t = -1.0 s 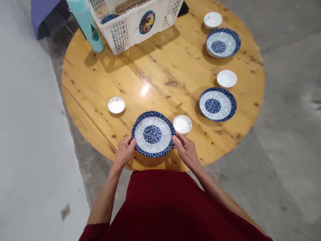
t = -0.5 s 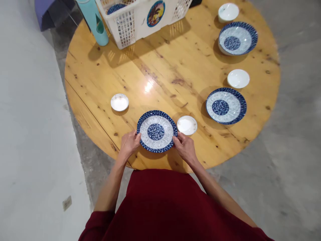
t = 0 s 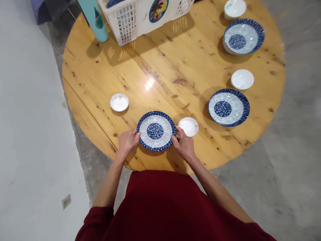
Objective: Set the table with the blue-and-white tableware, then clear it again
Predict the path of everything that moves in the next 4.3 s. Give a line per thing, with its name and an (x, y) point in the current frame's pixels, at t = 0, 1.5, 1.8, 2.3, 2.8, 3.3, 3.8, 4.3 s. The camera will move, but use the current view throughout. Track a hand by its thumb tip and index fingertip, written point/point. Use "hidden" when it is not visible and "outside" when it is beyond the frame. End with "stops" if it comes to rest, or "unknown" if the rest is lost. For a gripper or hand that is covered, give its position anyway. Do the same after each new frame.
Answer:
blue-and-white patterned plate: (156, 131) (150, 149) (160, 158) (228, 182) (269, 178) (268, 124) (247, 103) (234, 104)
left hand: (138, 133)/(136, 138) (138, 144)/(136, 147) (148, 155)/(145, 156) (218, 181)/(207, 180) (258, 173)/(243, 175) (245, 122)/(238, 125) (227, 109)/(226, 111) (218, 111)/(214, 110)
right hand: (172, 136)/(174, 127) (166, 154)/(167, 159) (177, 164)/(177, 169) (249, 192)/(240, 190) (291, 185)/(280, 187) (291, 127)/(285, 134) (266, 102)/(267, 106) (249, 100)/(243, 90)

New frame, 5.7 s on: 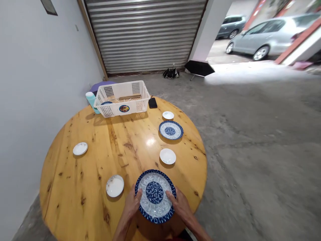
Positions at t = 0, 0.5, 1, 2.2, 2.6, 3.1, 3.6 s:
blue-and-white patterned plate: (155, 195) (173, 211) (269, 226) (203, 136) (185, 127) (176, 128) (175, 130)
left hand: (142, 188)/(141, 183) (159, 198)/(159, 196) (238, 206)/(236, 209) (190, 138)/(191, 140) (176, 133)/(179, 135) (171, 134)/(170, 136) (169, 136)/(165, 137)
right hand: (168, 191)/(167, 190) (189, 211)/(184, 206) (294, 230)/(280, 227) (209, 131)/(208, 135) (190, 122)/(193, 124) (180, 121)/(179, 123) (178, 123)/(174, 123)

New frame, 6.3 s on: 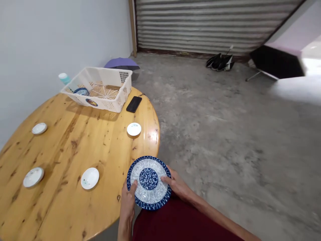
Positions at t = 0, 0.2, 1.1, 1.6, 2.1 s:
blue-and-white patterned plate: (149, 181) (155, 176) (192, 119) (169, 96) (127, 70)
left hand: (138, 179)/(136, 174) (144, 175)/(141, 168) unknown
right hand: (161, 177)/(158, 171) (167, 173)/(164, 167) (200, 112)/(192, 114) (173, 90)/(169, 94) (132, 68)/(130, 69)

